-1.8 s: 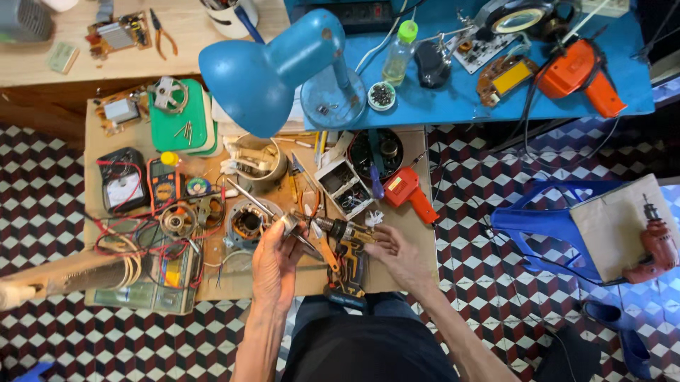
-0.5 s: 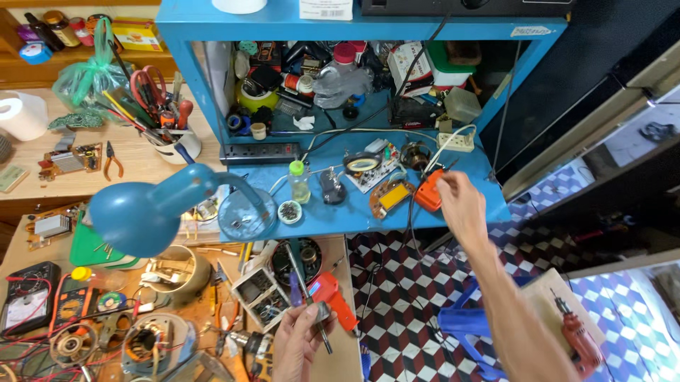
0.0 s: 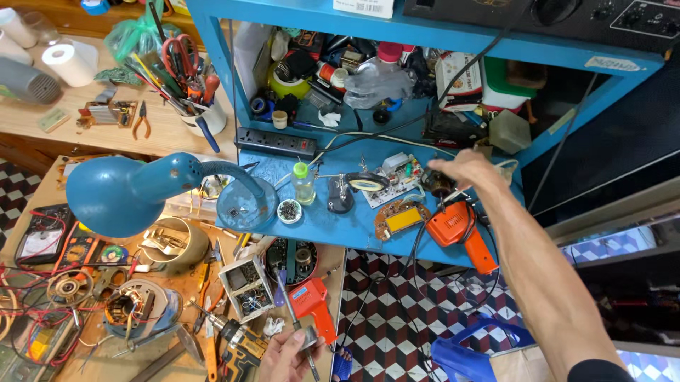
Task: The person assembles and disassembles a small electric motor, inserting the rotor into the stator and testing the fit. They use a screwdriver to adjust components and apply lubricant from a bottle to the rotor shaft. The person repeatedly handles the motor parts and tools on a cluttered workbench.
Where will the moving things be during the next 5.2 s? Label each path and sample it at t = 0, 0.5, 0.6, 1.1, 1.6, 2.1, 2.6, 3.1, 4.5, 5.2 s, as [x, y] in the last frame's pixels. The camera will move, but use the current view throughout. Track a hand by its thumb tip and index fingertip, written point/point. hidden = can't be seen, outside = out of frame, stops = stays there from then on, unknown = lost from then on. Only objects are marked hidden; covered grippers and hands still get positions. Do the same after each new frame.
metal rotor with long shaft: [305, 337] [307, 332] [307, 332] [277, 343] outside outside [9, 381] [42, 365] outside [18, 381]
rotor assembly with dark end housing: [437, 181] [440, 178] [446, 171] [406, 248] [89, 377] outside outside [6, 363] outside [1, 375]
left hand: [297, 334]/[294, 334] [299, 328]/[299, 330] [299, 327]/[297, 330] [266, 344]/[271, 328] outside outside outside/[20, 364] [26, 368]/[52, 352] outside/[21, 380] outside/[31, 374]
right hand: [433, 165]/[459, 175] [425, 166]/[443, 175] [432, 160]/[446, 167] [439, 254]/[427, 220] [125, 370]/[141, 339] [10, 381]/[45, 358] [7, 368]/[46, 341] [38, 355]/[71, 331] [25, 362]/[53, 351] [33, 357]/[55, 348]

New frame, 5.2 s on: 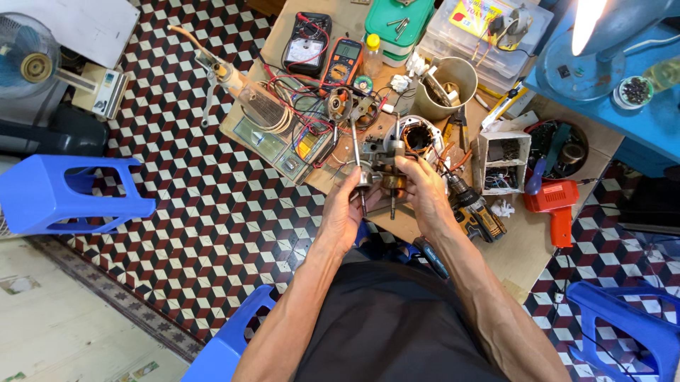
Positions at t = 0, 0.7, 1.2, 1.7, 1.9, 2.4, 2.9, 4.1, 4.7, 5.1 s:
metal rotor with long shaft: [361, 176] [423, 184] [421, 188] [422, 198] [429, 196] [429, 200] [428, 202] [466, 225] [442, 193] [441, 189]
rotor assembly with dark end housing: [394, 168] [679, 193] outside outside outside outside outside outside stops
left hand: [355, 171]/[364, 173] [413, 175]/[424, 180] [414, 178]/[420, 183] [417, 187]/[422, 194] [421, 187]/[428, 194] [423, 189]/[429, 195] [421, 194]/[428, 198] [453, 208]/[467, 227] [364, 215]/[358, 198] [369, 208]/[370, 201]
right hand: [401, 161]/[396, 159] outside outside outside outside outside outside [448, 229]/[483, 213] [431, 188]/[458, 185] [429, 182]/[457, 178]

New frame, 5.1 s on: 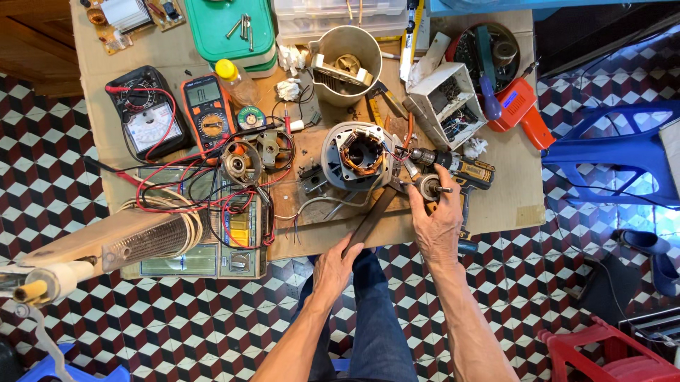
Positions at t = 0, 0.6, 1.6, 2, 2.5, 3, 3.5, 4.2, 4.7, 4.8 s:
metal rotor with long shaft: [429, 188] [425, 191] [477, 190] [476, 210] [459, 251] [447, 286] [437, 281] [426, 272] [418, 238] [425, 226]
left hand: [358, 244]/[350, 232] [359, 242]/[350, 230] [356, 242]/[347, 231] [369, 254]/[362, 231] [409, 309]/[402, 291] [420, 306]/[415, 289] [406, 298]/[405, 283] [403, 291]/[398, 270] [400, 256]/[404, 247] [405, 246]/[409, 238]
right hand: [411, 188]/[437, 166] [401, 190]/[424, 173] [468, 186]/[475, 170] [502, 210]/[469, 191] [479, 251]/[452, 228] [462, 279]/[434, 265] [439, 297]/[430, 260] [430, 286]/[421, 255] [458, 246]/[433, 221] [460, 231]/[437, 211]

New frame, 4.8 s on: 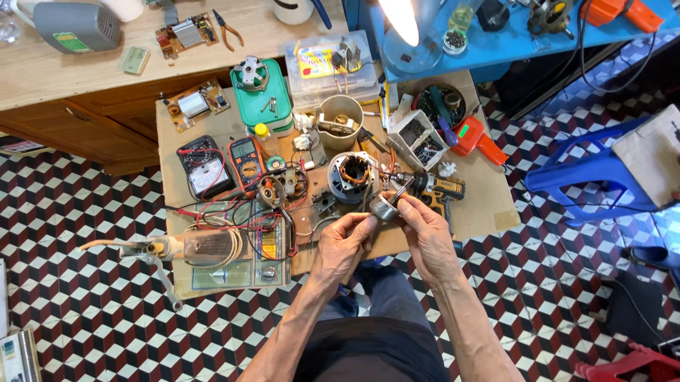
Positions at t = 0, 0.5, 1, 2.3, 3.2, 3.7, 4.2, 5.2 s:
metal rotor with long shaft: [384, 207] [392, 157] [390, 136] [394, 137] [402, 234] [398, 236] [396, 213] [398, 213]
left hand: [372, 222]/[378, 221] [381, 171]/[380, 166] [379, 156]/[380, 152] [381, 154]/[379, 145] [389, 243]/[384, 239] [387, 246]/[380, 238] [385, 227]/[377, 212] [386, 229]/[377, 208]
right hand: [404, 205]/[389, 196] [407, 148]/[402, 145] [411, 129]/[399, 124] [413, 126]/[412, 123] [418, 226]/[413, 226] [415, 231]/[410, 230] [414, 210]/[411, 210] [426, 207]/[405, 211]

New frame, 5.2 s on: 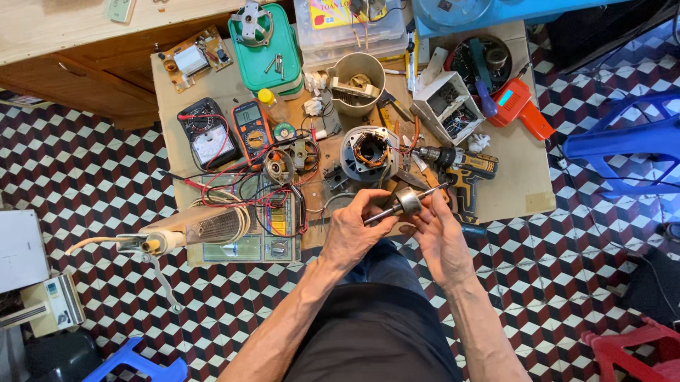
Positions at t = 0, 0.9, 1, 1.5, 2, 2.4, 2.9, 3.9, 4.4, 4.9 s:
metal rotor with long shaft: [408, 201] [427, 169] [423, 170] [488, 169] [442, 176] [438, 167] [417, 97] [398, 61] [404, 53] [415, 55]
left hand: [394, 218]/[385, 193] [376, 240]/[363, 221] [375, 239]/[366, 221] [375, 237]/[369, 217] [372, 240]/[366, 220] [358, 216]/[355, 203] [398, 116]/[394, 113] [388, 67]/[379, 65] [382, 67]/[364, 52] [386, 59]/[392, 52]
right hand: [441, 197]/[416, 198] [412, 172]/[430, 153] [409, 172]/[425, 154] [463, 177]/[494, 160] [422, 179]/[444, 162] [427, 163]/[431, 158] [417, 92]/[406, 89] [410, 60]/[404, 66] [418, 47]/[416, 59] [433, 54]/[429, 63]

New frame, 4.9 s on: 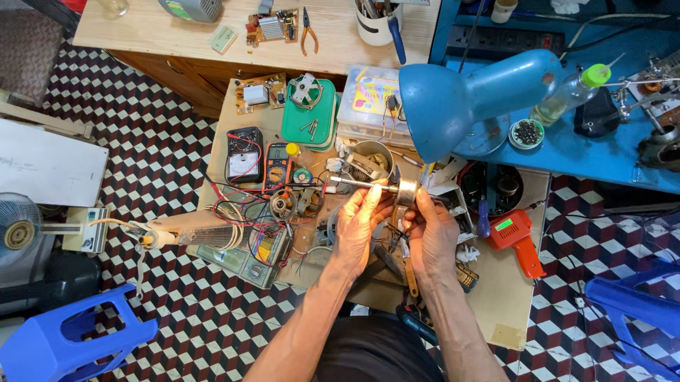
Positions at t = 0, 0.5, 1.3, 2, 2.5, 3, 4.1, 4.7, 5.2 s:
metal rotor with long shaft: [406, 192] [403, 198] [382, 205] [373, 208] [370, 213] [372, 206] [367, 229] [384, 243] [409, 281]
rotor assembly with dark end housing: [661, 151] [661, 151] [661, 151] [661, 151] [661, 151] [661, 151] [661, 151] [661, 151] outside
left hand: [375, 190]/[386, 183] [380, 198]/[387, 189] [365, 202]/[376, 198] [356, 197]/[372, 202] [367, 204]/[366, 201] [368, 202]/[362, 193] [372, 214]/[373, 201] [374, 233]/[383, 231] [392, 276]/[400, 261]
right hand: [424, 196]/[420, 200] [420, 204]/[417, 203] [399, 219]/[408, 199] [383, 221]/[388, 206] [381, 227]/[389, 222] [404, 204]/[390, 218] [475, 275]/[467, 265] [666, 183]/outside [660, 168]/outside

